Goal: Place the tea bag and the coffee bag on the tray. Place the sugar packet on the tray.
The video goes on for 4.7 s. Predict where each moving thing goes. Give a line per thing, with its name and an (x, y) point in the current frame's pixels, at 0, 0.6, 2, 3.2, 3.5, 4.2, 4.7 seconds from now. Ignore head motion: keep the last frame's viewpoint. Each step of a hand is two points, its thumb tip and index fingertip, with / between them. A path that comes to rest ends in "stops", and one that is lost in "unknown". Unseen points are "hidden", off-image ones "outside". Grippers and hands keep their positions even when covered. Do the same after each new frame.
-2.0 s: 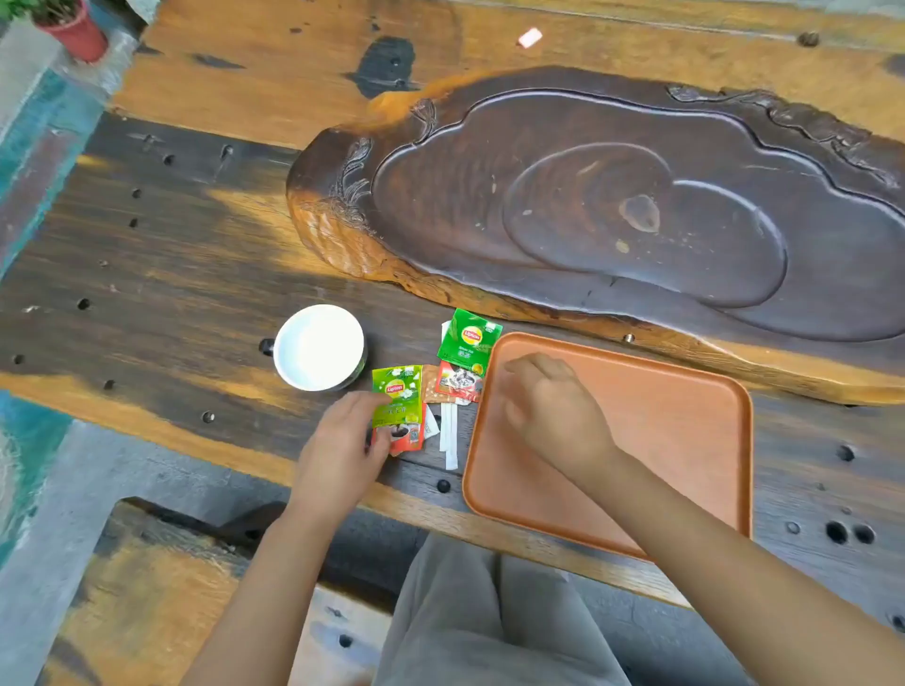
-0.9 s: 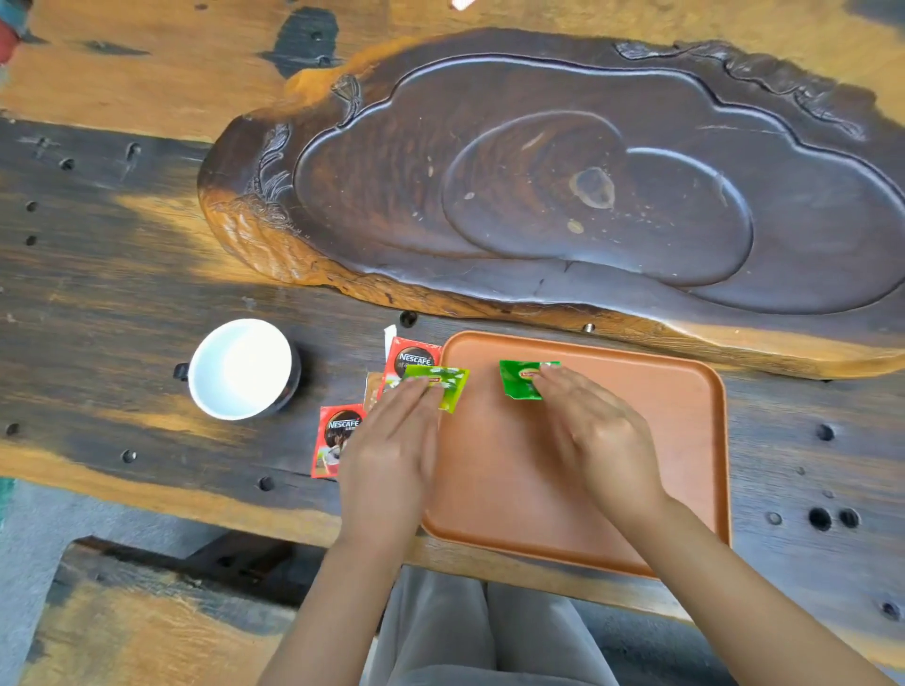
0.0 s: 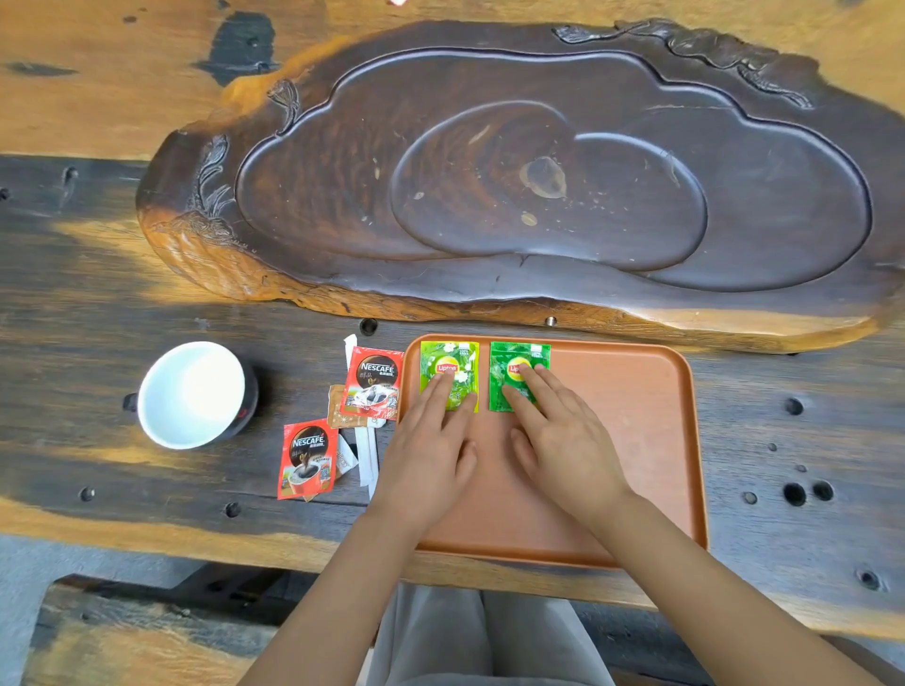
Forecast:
red Nescafe coffee sachet: (308, 458) (308, 458) (268, 434) (443, 455) (444, 452) (431, 449) (431, 449)
red Nescafe coffee sachet: (373, 383) (373, 383) (331, 390) (516, 463) (520, 458) stops
left hand: (465, 445)/(466, 399) (420, 438)/(416, 387) (265, 466)/(276, 440) (419, 514)/(441, 469) (440, 517)/(460, 473) (400, 489)/(397, 442) (325, 497)/(322, 456)
right hand: (522, 435)/(515, 396) (507, 421)/(503, 383) (349, 405)/(343, 406) (526, 492)/(522, 458) (525, 492)/(522, 455) (491, 458)/(491, 424) (387, 439)/(369, 411)

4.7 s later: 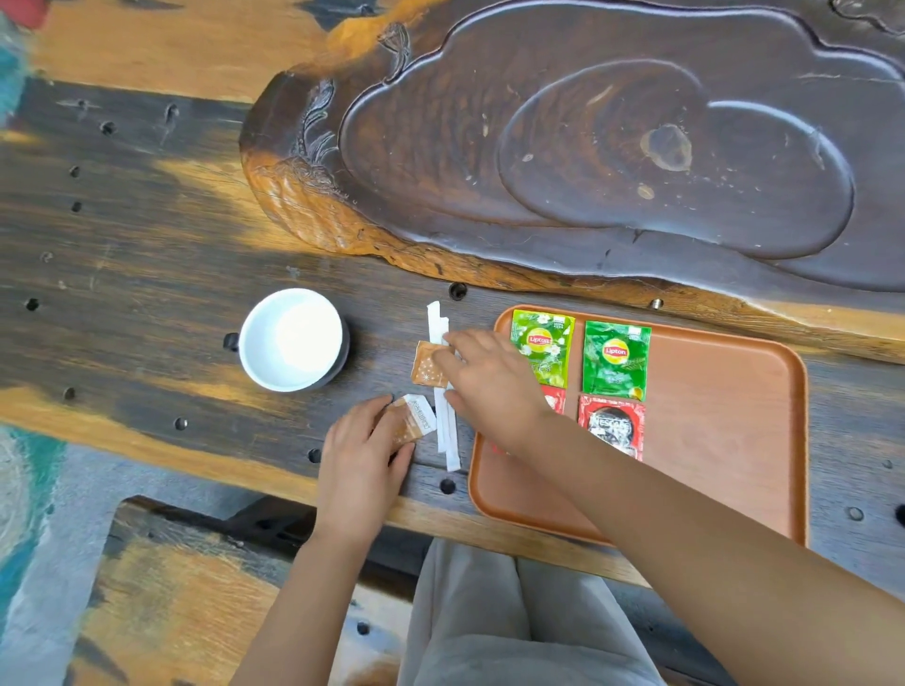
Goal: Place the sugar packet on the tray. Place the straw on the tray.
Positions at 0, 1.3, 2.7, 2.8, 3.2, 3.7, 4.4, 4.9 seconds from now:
brown sugar packet: (407, 421) (522, 487) (521, 491) stops
brown sugar packet: (437, 365) (590, 497) (598, 506) stops
white paper-wrapped straw: (438, 388) (438, 388) (438, 388) (438, 388) (438, 388) (430, 373) (490, 371) (694, 448)
white paper-wrapped straw: (450, 397) (450, 397) (450, 397) (450, 397) (450, 397) (442, 387) (550, 368) (760, 432)
left hand: (403, 455)/(404, 415) (514, 501)/(512, 503) (529, 548)/(541, 501) (492, 493)/(490, 451) (433, 384)/(420, 380) (429, 391)/(430, 400) (489, 386)/(488, 376) (690, 457)/(699, 452)
right hand: (468, 406)/(453, 376) (612, 510)/(614, 520) (596, 540)/(583, 504) (584, 504)/(575, 466) (453, 426)/(474, 412) (457, 432)/(464, 430) (557, 402)/(560, 411) (757, 461)/(760, 472)

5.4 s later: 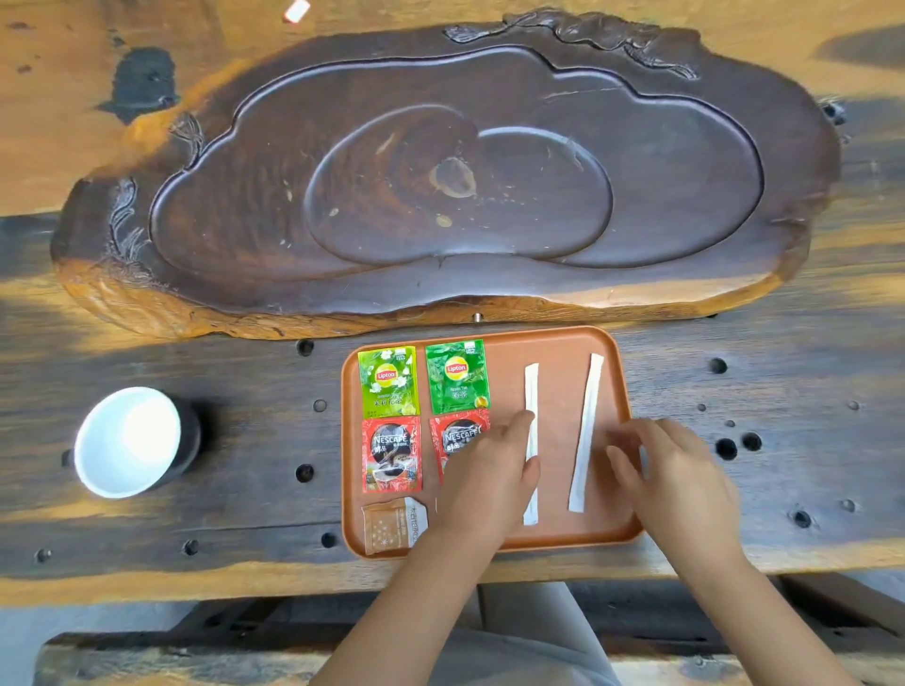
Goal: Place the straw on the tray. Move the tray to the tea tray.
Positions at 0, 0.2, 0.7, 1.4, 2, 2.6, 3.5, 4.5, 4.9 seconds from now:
yellow-green Lipton tea bag: (387, 382) (387, 382) (387, 382) (387, 382) (387, 382) (387, 382) (317, 138) (352, 112) (351, 113)
dark green Lipton tea bag: (457, 375) (457, 375) (457, 375) (457, 375) (457, 375) (457, 375) (405, 125) (418, 108) (419, 108)
red Nescafe coffee sachet: (392, 454) (392, 454) (392, 454) (392, 454) (392, 454) (392, 454) (317, 221) (352, 176) (352, 178)
red Nescafe coffee sachet: (460, 444) (460, 444) (460, 444) (460, 444) (460, 444) (460, 444) (414, 213) (422, 174) (422, 174)
brown sugar packet: (394, 525) (394, 525) (394, 525) (394, 525) (394, 525) (394, 525) (325, 304) (355, 241) (355, 242)
brown sugar packet: (467, 523) (467, 523) (467, 523) (467, 523) (467, 523) (467, 523) (417, 297) (422, 240) (423, 240)
white paper-wrapped straw: (532, 444) (530, 444) (531, 440) (532, 438) (528, 436) (528, 436) (501, 206) (487, 168) (486, 167)
white paper-wrapped straw: (585, 433) (585, 433) (579, 438) (574, 436) (571, 435) (571, 435) (555, 203) (527, 169) (527, 166)
orange-brown plastic tray: (489, 441) (489, 441) (489, 441) (489, 441) (489, 441) (488, 447) (445, 200) (444, 162) (444, 164)
left hand: (533, 443)/(534, 399) (529, 491)/(533, 416) (539, 507)/(530, 416) (543, 486)/(538, 400) (351, 446)/(333, 423) (323, 466)/(352, 457) (243, 238)/(269, 203) (292, 176)/(318, 161) (291, 181)/(317, 161)
right hand: (614, 453)/(625, 440) (595, 458)/(611, 402) (581, 497)/(579, 419) (584, 498)/(572, 416) (625, 431)/(641, 395) (646, 437)/(627, 424) (638, 175)/(620, 160) (592, 147)/(577, 142) (590, 150)/(579, 141)

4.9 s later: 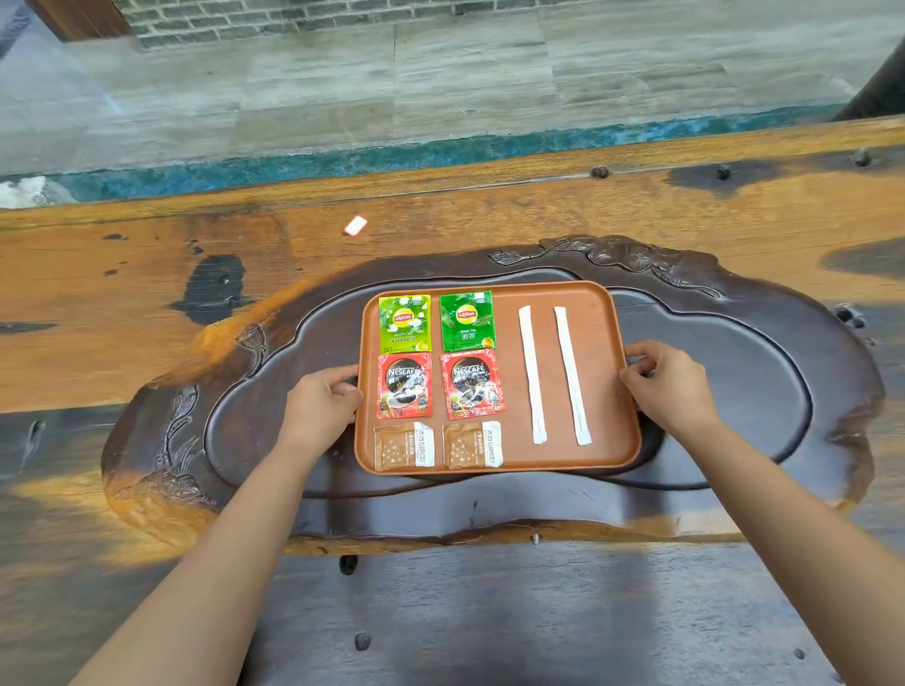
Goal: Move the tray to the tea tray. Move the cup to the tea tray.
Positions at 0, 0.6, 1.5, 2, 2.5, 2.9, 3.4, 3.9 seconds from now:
dark cup with white interior: outside outside outside outside (193, 494) (285, 393) (305, 377) (306, 376)
left hand: (347, 392)/(372, 370) (333, 434)/(340, 417) outside outside (122, 531)/(121, 545) (223, 408)/(220, 416) (246, 383)/(246, 389) (245, 377)/(251, 376)
right hand: (634, 366)/(621, 353) (643, 396)/(638, 374) (424, 641)/(407, 590) (426, 642)/(406, 589) (428, 643)/(404, 590) (433, 650)/(401, 594) stops

